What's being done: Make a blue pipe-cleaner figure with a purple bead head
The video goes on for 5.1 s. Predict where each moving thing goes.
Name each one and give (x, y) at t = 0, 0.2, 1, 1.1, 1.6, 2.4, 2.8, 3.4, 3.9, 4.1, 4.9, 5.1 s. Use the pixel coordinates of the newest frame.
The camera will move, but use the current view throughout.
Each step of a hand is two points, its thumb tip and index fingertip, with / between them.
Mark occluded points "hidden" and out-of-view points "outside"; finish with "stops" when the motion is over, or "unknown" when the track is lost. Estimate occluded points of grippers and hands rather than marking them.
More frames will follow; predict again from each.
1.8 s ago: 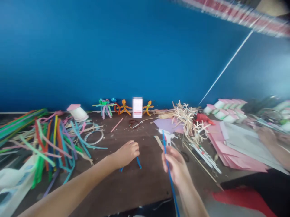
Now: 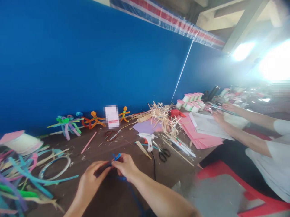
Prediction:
V-shaped blue pipe-cleaner figure with purple bead head: (116, 164) (110, 168) (108, 174) (109, 172) (111, 168) (110, 169) (110, 169) (109, 170) (109, 170) (111, 170) (112, 167) (111, 166)
long blue pipe cleaner: (131, 190) (133, 188) (133, 201) (134, 199) (135, 202) (137, 196) (137, 195) (137, 199) (136, 201) (137, 197) (144, 198) (144, 195)
left hand: (109, 169)/(107, 163) (99, 164)/(100, 161) (107, 168)/(108, 165) (104, 168)/(105, 162) (111, 164)/(112, 160) (110, 165)/(112, 161) (110, 165)/(112, 161) (109, 166)/(112, 162) (109, 166)/(110, 162) (111, 166)/(112, 162) (113, 162)/(116, 160) (111, 160)/(114, 159)
right hand: (112, 163)/(112, 163) (114, 159)/(114, 160) (109, 166)/(109, 166) (110, 165)/(110, 164) (115, 159)/(114, 157) (114, 164)/(112, 170) (114, 164)/(113, 170) (114, 162)/(114, 170) (115, 159)/(113, 165) (117, 157)/(117, 165) (117, 161)/(117, 168) (118, 159)/(118, 167)

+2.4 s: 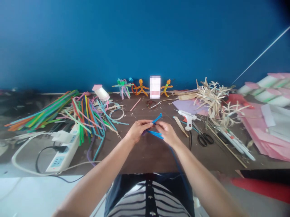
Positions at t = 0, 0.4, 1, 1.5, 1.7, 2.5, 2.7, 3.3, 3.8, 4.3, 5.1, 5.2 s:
V-shaped blue pipe-cleaner figure with purple bead head: (153, 127) (152, 128) (152, 127) (152, 127) (153, 128) (155, 126) (155, 125) (155, 124) (157, 124) (156, 128) (153, 134) (153, 134)
long blue pipe cleaner: (174, 157) (173, 156) (174, 159) (173, 160) (174, 157) (182, 162) (181, 159) hidden hidden hidden (177, 158) (177, 157)
right hand: (156, 125)/(154, 129) (156, 125)/(154, 129) (157, 123)/(156, 129) (159, 121)/(156, 125) (161, 119)/(159, 126) (160, 123)/(159, 129) (161, 122)/(159, 129) (159, 121)/(157, 126) (159, 124)/(156, 127) (157, 129)/(155, 128) (157, 129)/(155, 131) (156, 129)/(154, 131)

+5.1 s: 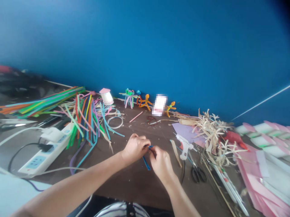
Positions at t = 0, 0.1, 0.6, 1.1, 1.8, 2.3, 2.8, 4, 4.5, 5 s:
long blue pipe cleaner: (166, 192) (166, 191) (155, 185) (155, 186) (152, 186) (155, 186) (158, 188) (163, 195) (165, 197) (165, 198)

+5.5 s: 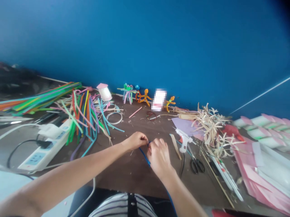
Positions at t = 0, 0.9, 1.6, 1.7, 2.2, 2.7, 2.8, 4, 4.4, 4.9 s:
V-shaped blue pipe-cleaner figure with purple bead head: (145, 150) (145, 149) (146, 150) (147, 151) (152, 147) (152, 146) (152, 146) (152, 142) stops
long blue pipe cleaner: (168, 192) (161, 183) (195, 153) (178, 123) (163, 124) (172, 128) (170, 127) (176, 144) stops
left hand: (148, 142)/(148, 145) (147, 142)/(148, 144) (149, 142)/(150, 143) (148, 142)/(150, 143) (149, 142)/(151, 143) (154, 138)/(153, 140) (154, 140)/(153, 141) (150, 138)/(151, 139) (151, 138)/(152, 139) (151, 138)/(153, 139)
right hand: (151, 148)/(150, 149) (154, 145)/(151, 146) (152, 142)/(151, 144) (152, 141)/(153, 145) (152, 138)/(156, 147) (161, 137)/(159, 132) (160, 139)/(156, 135) (155, 139)/(152, 142) stops

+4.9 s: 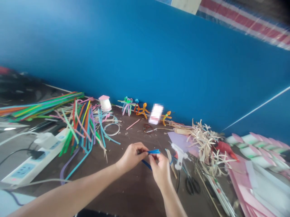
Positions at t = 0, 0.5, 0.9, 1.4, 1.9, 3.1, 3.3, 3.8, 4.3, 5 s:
V-shaped blue pipe-cleaner figure with purple bead head: (148, 156) (145, 155) (143, 168) (143, 156) (142, 158) (142, 160) (141, 162) (141, 171) (142, 164) (143, 161)
long blue pipe cleaner: (173, 160) (179, 167) (179, 160) (175, 183) (173, 185) (152, 199) (156, 201) (177, 198) (164, 199) (160, 204)
left hand: (147, 152)/(150, 153) (143, 150)/(145, 151) (144, 161)/(147, 163) (142, 152)/(143, 153) (140, 154)/(141, 156) (139, 155)/(141, 156) (140, 156)/(142, 158) (141, 164)/(144, 167) (141, 157)/(143, 159) (141, 156)/(143, 158)
right hand: (151, 155)/(148, 156) (154, 159)/(151, 158) (152, 153)/(150, 154) (148, 159)/(144, 161) (145, 163)/(143, 166) (143, 166)/(142, 168) (143, 165)/(143, 171) (150, 165)/(149, 168) (145, 160)/(144, 168) (146, 161)/(147, 174)

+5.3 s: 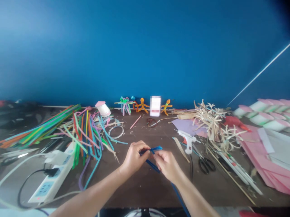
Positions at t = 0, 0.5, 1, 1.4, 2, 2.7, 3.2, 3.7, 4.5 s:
V-shaped blue pipe-cleaner figure with purple bead head: (151, 156) (152, 156) (150, 155) (151, 154) (154, 155) (153, 162) (152, 159) (152, 154) (152, 160)
long blue pipe cleaner: (176, 190) (175, 187) (176, 182) (175, 185) hidden hidden (188, 168) (174, 161) (155, 152)
left hand: (149, 151)/(151, 152) (152, 153)/(155, 150) (147, 148)/(151, 146) (148, 145)/(151, 143) (151, 149)/(153, 150) (154, 155)/(154, 157) (153, 151)/(153, 153) (150, 148)/(151, 149) (151, 153)/(152, 156)
right hand: (154, 154)/(158, 165) (155, 152)/(154, 156) (157, 150)/(156, 152) (155, 151)/(155, 152) (158, 156)/(155, 155) (157, 152)/(158, 157) (159, 152)/(154, 151) (156, 155)/(153, 154) (157, 148)/(156, 153)

